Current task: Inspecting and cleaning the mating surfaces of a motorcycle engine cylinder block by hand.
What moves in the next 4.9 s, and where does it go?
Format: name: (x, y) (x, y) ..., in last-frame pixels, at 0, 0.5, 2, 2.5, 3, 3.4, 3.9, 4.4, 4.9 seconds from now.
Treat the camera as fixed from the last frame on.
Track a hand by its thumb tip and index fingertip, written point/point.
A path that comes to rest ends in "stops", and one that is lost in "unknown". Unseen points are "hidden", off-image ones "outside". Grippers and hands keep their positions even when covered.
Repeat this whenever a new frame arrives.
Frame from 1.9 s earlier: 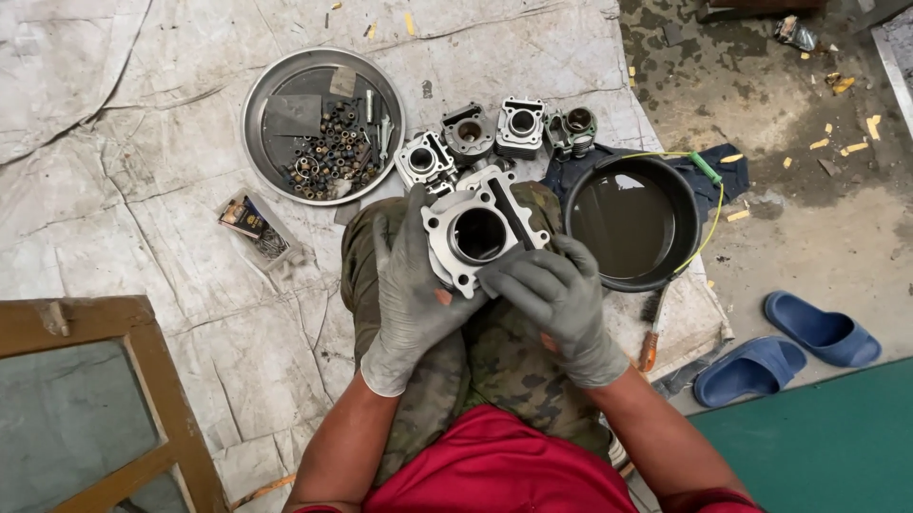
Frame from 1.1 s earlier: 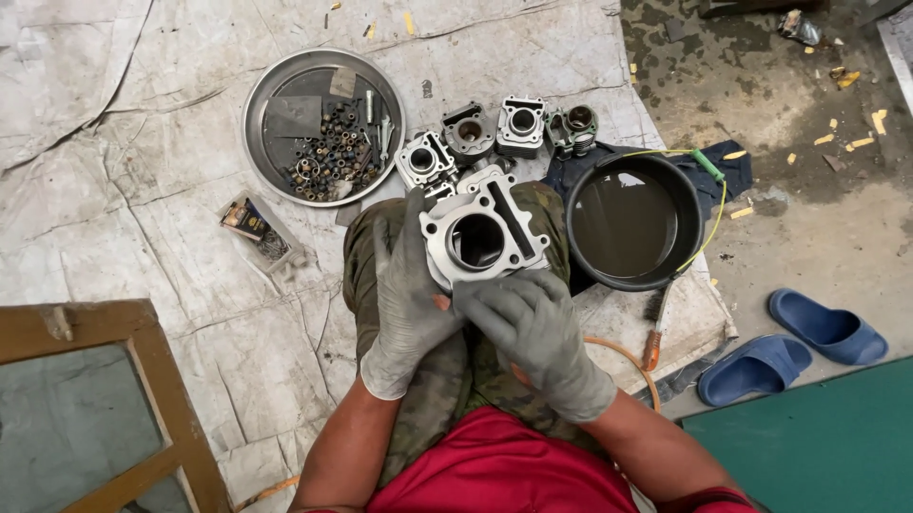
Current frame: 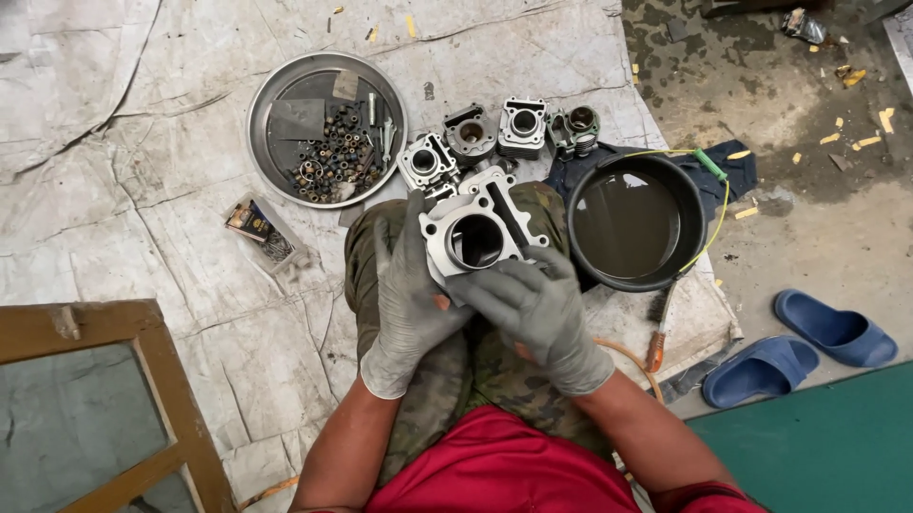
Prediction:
small gray sandpaper piece: (461, 288) (504, 270) (504, 265) (496, 273) (513, 262) (503, 264) (478, 283) (502, 273) (504, 265)
right hand: (493, 316)/(459, 288) (527, 300)/(500, 271) (525, 305)/(494, 270) (512, 319)/(485, 279) (541, 303)/(515, 262) (531, 320)/(499, 267) (504, 317)/(471, 281) (537, 308)/(506, 272) (523, 315)/(493, 274)

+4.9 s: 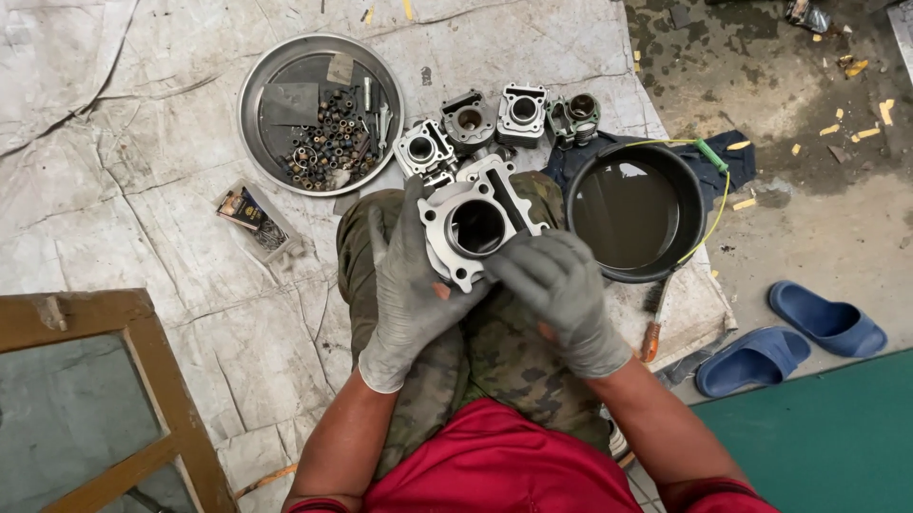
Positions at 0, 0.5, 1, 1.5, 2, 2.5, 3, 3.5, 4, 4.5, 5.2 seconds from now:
small gray sandpaper piece: (504, 255) (465, 275) (470, 277) (466, 271) (490, 264) (502, 277) (479, 284) (459, 270) (460, 276) (446, 262) (450, 270)
left hand: (507, 280)/(410, 184) (489, 268)/(414, 185) (484, 268)/(414, 183) (484, 266)/(414, 180) (498, 278)/(415, 179) (501, 277)/(414, 176) (492, 267)/(414, 179) (479, 262)/(413, 179) (473, 263)/(415, 181) (490, 290)/(411, 195) (453, 257)/(424, 197)
right hand: (523, 307)/(493, 264) (487, 299)/(457, 265) (498, 320)/(459, 281) (481, 288)/(454, 261) (511, 286)/(506, 270) (513, 295)/(513, 281) (500, 298)/(475, 263) (480, 308)/(462, 284) (449, 332)/(451, 273) (435, 319)/(441, 250) (429, 336)/(441, 258)

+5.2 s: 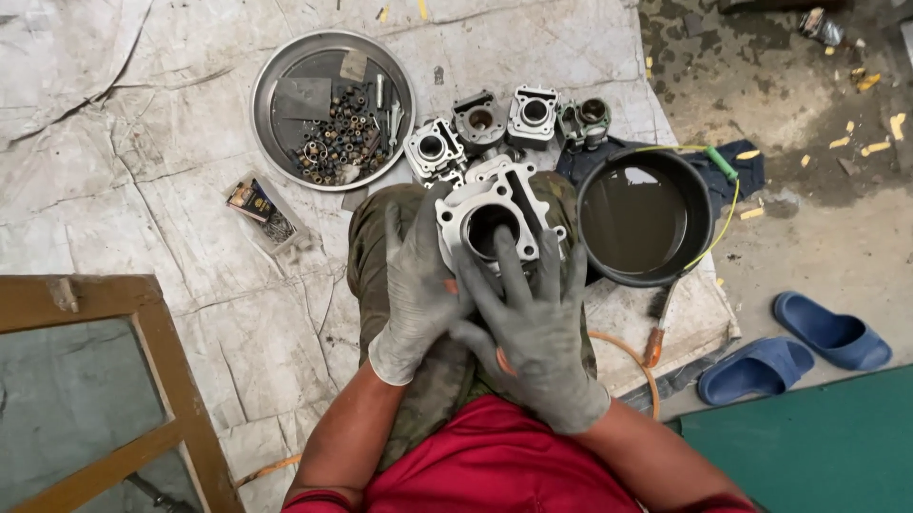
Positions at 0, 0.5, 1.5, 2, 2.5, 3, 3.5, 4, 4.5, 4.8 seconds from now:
small gray sandpaper piece: (464, 265) (445, 204) (451, 241) (446, 200) (450, 245) (445, 221) (451, 246) (445, 196) (445, 214) (448, 242)
left hand: (467, 252)/(440, 192) (472, 250)/(441, 194) (468, 256)/(445, 195) (469, 256)/(452, 193) (470, 250)/(457, 197) (462, 250)/(443, 190) (469, 259)/(447, 192) (484, 276)/(455, 203) (469, 267)/(452, 195) (479, 301)/(447, 186)
right hand: (440, 331)/(456, 253) (406, 282)/(437, 192) (422, 305)/(444, 224) (412, 260)/(440, 189) (459, 280)/(447, 235) (444, 269)/(450, 227) (430, 306)/(450, 239) (416, 263)/(441, 197) (416, 293)/(443, 227) (429, 307)/(450, 237)

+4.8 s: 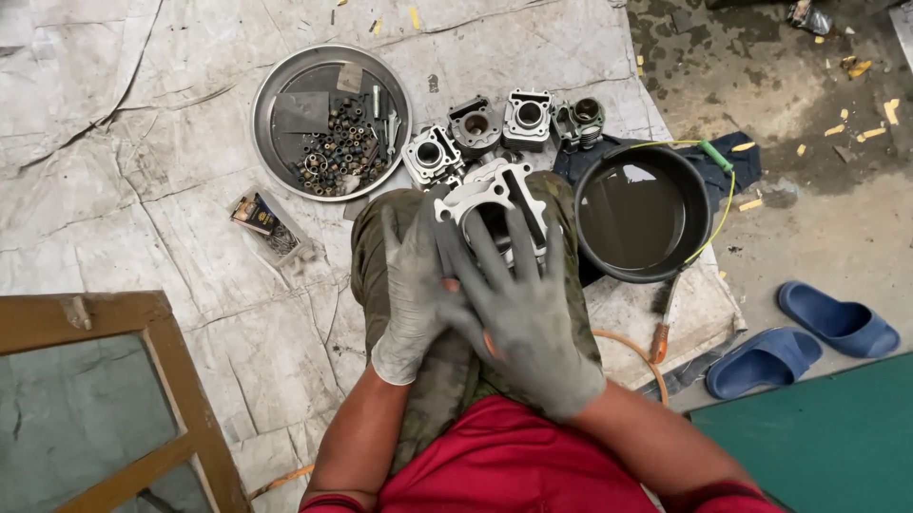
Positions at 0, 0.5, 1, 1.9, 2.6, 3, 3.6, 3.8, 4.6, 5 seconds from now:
small gray sandpaper piece: (445, 245) (448, 243) (432, 230) (465, 285) (447, 227) (444, 212) (471, 268) (527, 287) (518, 246) (527, 233)
left hand: (478, 301)/(442, 191) (493, 283)/(444, 196) (478, 263)/(443, 184) (487, 257)/(443, 186) (472, 255)/(448, 192) (466, 269)/(444, 193) (470, 292)/(442, 192) (507, 283)/(447, 190) (514, 261)/(443, 187) (515, 265)/(448, 195)
right hand: (429, 309)/(447, 240) (429, 294)/(456, 252) (462, 260)/(446, 238) (479, 308)/(468, 281) (426, 284)/(442, 215) (410, 274)/(440, 207) (467, 308)/(464, 266) (546, 338)/(539, 298) (510, 285)/(513, 236) (521, 253)/(521, 236)

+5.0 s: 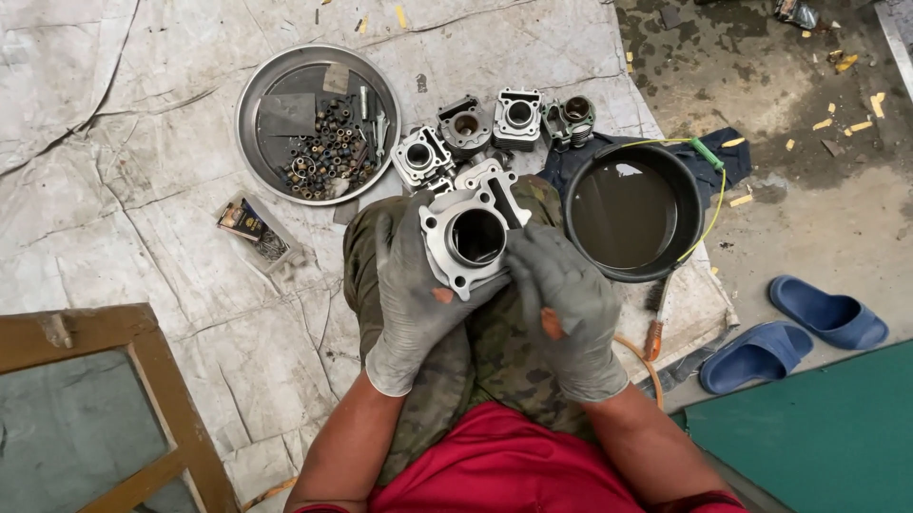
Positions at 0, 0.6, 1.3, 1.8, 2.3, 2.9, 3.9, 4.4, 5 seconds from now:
small gray sandpaper piece: (518, 244) (513, 233) (509, 227) (504, 213) (518, 252) (497, 277) (479, 288) (509, 262) (541, 244)
left hand: (507, 275)/(438, 206) (501, 275)/(428, 206) (493, 277)/(419, 204) (500, 281)/(433, 205) (495, 279)/(423, 209) (497, 269)/(423, 209) (499, 269)/(426, 206) (512, 286)/(437, 213) (511, 277)/(434, 199)
right hand: (512, 264)/(512, 246) (468, 297)/(503, 221) (461, 299)/(502, 216) (477, 286)/(495, 207) (447, 336)/(500, 250) (478, 320)/(492, 270) (501, 308)/(473, 281) (550, 315)/(505, 268) (557, 247)/(555, 236)

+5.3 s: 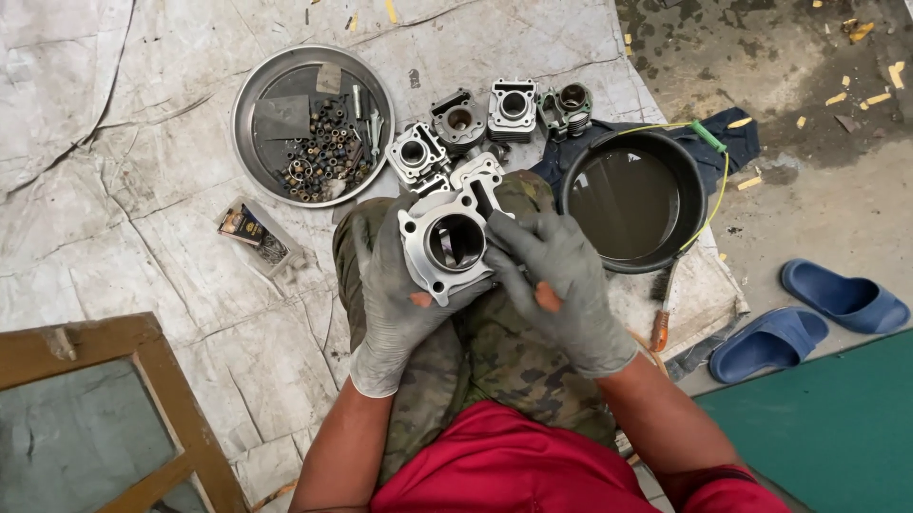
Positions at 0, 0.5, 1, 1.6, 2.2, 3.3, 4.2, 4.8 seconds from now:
small gray sandpaper piece: (499, 232) (512, 232) (503, 225) (497, 239) (486, 201) (497, 232) stops
left hand: (496, 276)/(413, 198) (488, 272)/(412, 201) (494, 276)/(410, 198) (489, 271)/(409, 194) (486, 271)/(409, 197) (491, 275)/(413, 202) (479, 267)/(407, 215) (494, 287)/(421, 191)
right hand: (495, 256)/(492, 221) (499, 256)/(498, 228) (520, 254)/(517, 217) (476, 309)/(485, 253) (454, 271)/(476, 196) (467, 305)/(485, 228) (437, 294)/(481, 212) (468, 315)/(482, 236)

